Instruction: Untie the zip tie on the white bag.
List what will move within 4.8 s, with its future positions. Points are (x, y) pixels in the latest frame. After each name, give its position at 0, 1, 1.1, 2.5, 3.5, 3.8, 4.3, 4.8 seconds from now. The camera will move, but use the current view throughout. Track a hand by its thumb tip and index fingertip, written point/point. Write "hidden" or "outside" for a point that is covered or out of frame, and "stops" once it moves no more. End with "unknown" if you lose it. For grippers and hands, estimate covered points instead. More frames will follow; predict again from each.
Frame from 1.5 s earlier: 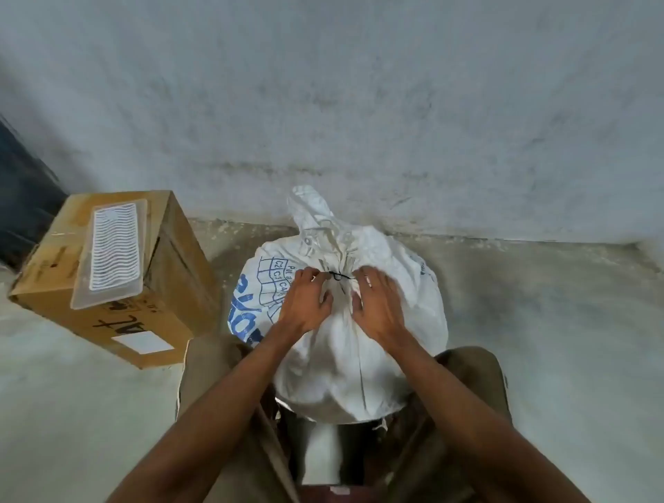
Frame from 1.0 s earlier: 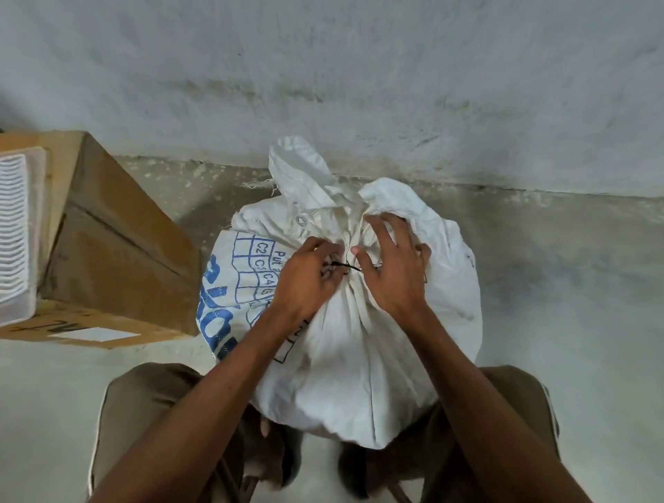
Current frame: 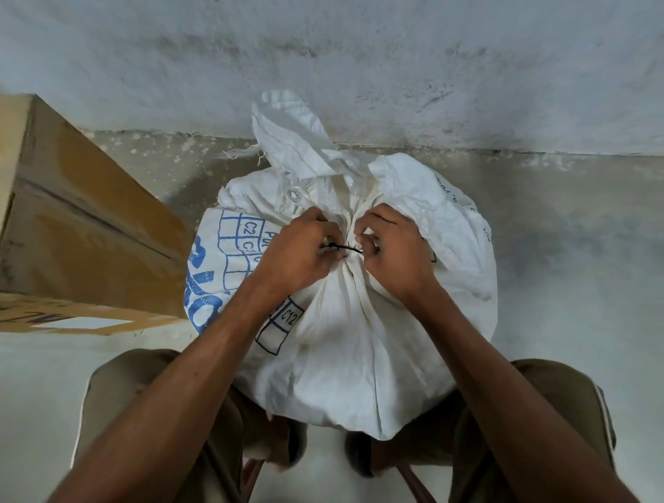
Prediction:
right hand: (367, 237)/(358, 235) (361, 246)/(350, 242) (362, 246)/(351, 242) (374, 244)/(356, 242) stops

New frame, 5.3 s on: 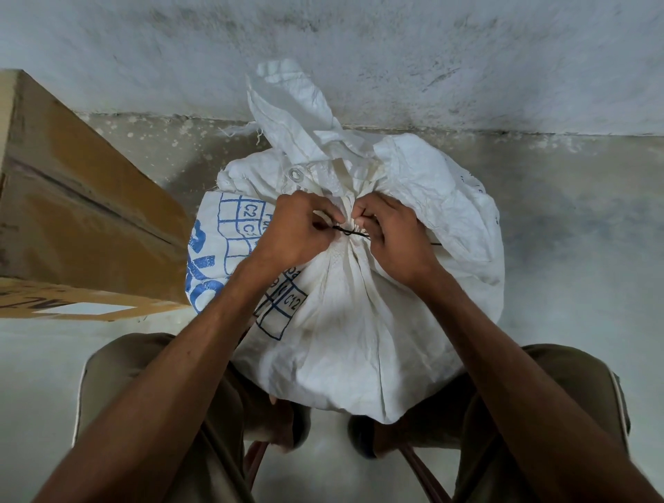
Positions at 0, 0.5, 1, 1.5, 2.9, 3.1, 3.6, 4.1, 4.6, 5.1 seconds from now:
black zip tie: (350, 231) (350, 231) (348, 230) (336, 227) (336, 228) (337, 228) (340, 229) (338, 228) (335, 224) (339, 220)
left hand: (334, 233)/(341, 222) (335, 234)/(342, 222) (338, 224)/(339, 222) (324, 208)/(325, 223) (327, 235)/(330, 227) (324, 230)/(328, 225) (321, 225)/(330, 223) (314, 241)/(330, 231) (328, 231)/(333, 225) (333, 226)/(334, 222)
right hand: (370, 218)/(358, 218) (368, 206)/(363, 207) (357, 221)/(362, 204) (348, 230)/(347, 228) (353, 228)/(355, 227) (354, 227)/(355, 227) (347, 228)/(352, 227) (350, 228)/(351, 229) stops

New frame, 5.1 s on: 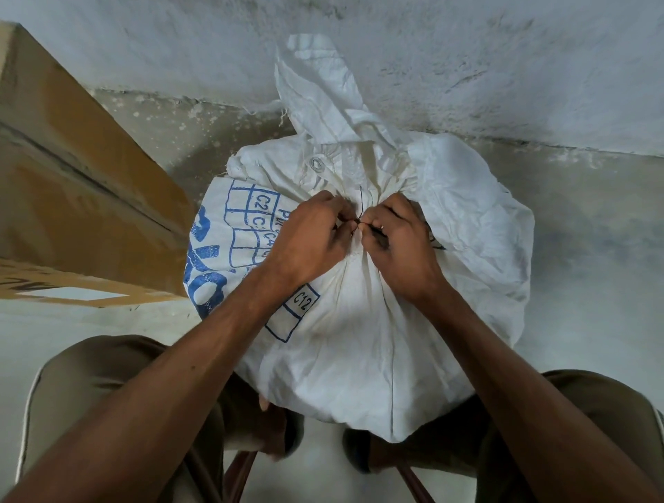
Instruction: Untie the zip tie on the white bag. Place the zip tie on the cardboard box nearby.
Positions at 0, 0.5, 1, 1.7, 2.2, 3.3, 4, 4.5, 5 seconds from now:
black zip tie: (359, 219) (362, 216) (365, 216) (368, 206) (374, 205) (362, 212) (74, 222) outside outside
white woven sack with blue print: (359, 275) (359, 274) (359, 274) (360, 269) (359, 269) (352, 312) stops
left hand: (351, 225)/(353, 220) (353, 217)/(351, 216) (356, 219)/(356, 214) (359, 210)/(352, 206) (351, 195)/(348, 202) (361, 252)/(372, 228) (74, 262)/(110, 252) outside outside
right hand: (372, 225)/(371, 227) (373, 223)/(372, 223) (375, 226)/(377, 224) (377, 212)/(377, 214) (377, 213)/(380, 216) (364, 202)/(361, 203) (118, 266)/(106, 255) outside outside

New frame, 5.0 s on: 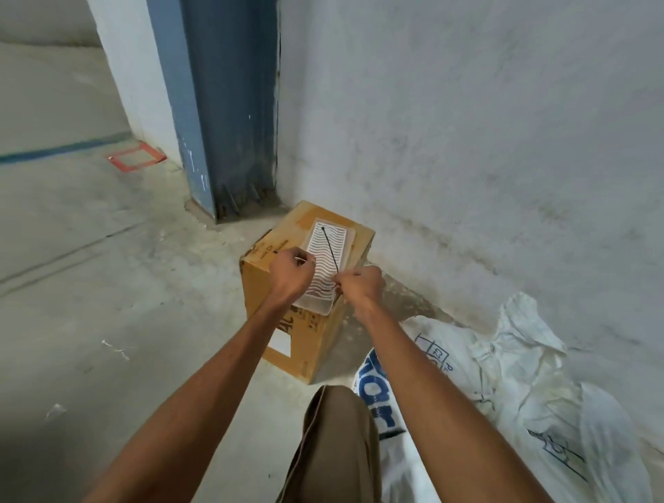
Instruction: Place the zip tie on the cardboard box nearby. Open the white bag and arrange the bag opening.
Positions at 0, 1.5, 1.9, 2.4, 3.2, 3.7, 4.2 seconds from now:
black zip tie: (332, 254) (328, 271) stops
white woven sack with blue print: (503, 415) (503, 415) (502, 464) (496, 455) (512, 488) outside outside
left hand: (312, 259)/(313, 257) (478, 406)/(480, 402) (513, 424)/(513, 416) (514, 413)/(501, 400) (545, 430)/(514, 405) (526, 474)/(516, 466) (507, 431)/(452, 401)
right hand: (334, 279)/(337, 276) (503, 416)/(507, 411) (524, 433)/(528, 428) (519, 427)/(517, 421) (525, 448)/(526, 450) (631, 493)/(568, 478) (548, 492)/outside

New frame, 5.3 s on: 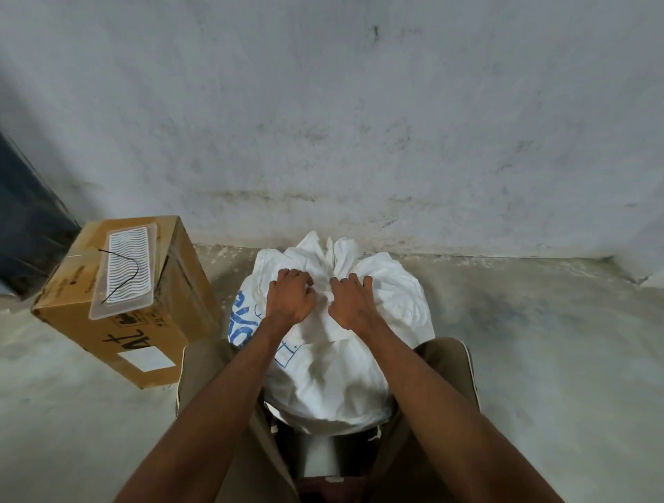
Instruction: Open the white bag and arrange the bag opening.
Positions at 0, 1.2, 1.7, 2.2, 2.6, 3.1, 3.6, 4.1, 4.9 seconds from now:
white woven sack with blue print: (332, 332) (331, 321) (328, 320) (328, 316) (330, 321) (327, 320) (328, 322) (326, 316) (324, 332)
left hand: (311, 289)/(309, 286) (330, 309)/(324, 286) (294, 311)/(282, 274) (308, 299)/(308, 264) (261, 303)/(249, 264) (292, 298)/(281, 268) (301, 263)/(298, 245) (306, 240)/(300, 245) (311, 266)/(317, 250)
right hand: (334, 301)/(337, 291) (345, 310)/(351, 303) (375, 315)/(387, 303) (346, 301)/(342, 279) (395, 296)/(392, 279) (355, 289)/(353, 272) (331, 260)/(337, 241) (333, 238)/(341, 246) (325, 245)/(330, 254)

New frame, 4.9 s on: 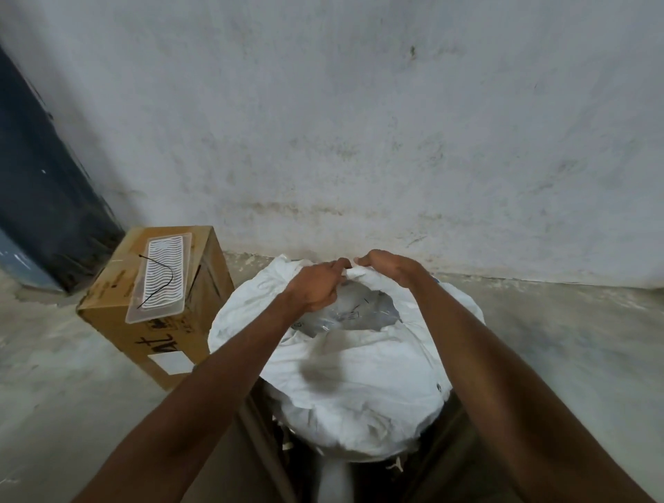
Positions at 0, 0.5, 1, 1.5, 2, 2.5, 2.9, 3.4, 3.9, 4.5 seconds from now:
white woven sack with blue print: (348, 353) (354, 342) (354, 340) (349, 343) (346, 343) (349, 340) (341, 341) (340, 344) (336, 333) (342, 342)
left hand: (337, 284)/(345, 268) (361, 275)/(356, 261) (352, 260)/(345, 269) (367, 270)/(358, 273) (392, 289)/(386, 275) (390, 299)/(412, 270) (387, 291)/(391, 273) (412, 284)/(415, 269) (436, 364)/(426, 285) (371, 280)/(372, 268)
right hand: (353, 264)/(357, 273) (374, 262)/(372, 269) (375, 259)/(385, 279) (386, 299)/(396, 273) (391, 289)/(398, 280) (412, 304)/(415, 297) (403, 312)/(434, 300) (412, 295)/(412, 294) (426, 279)/(426, 282) (394, 308)/(395, 269)

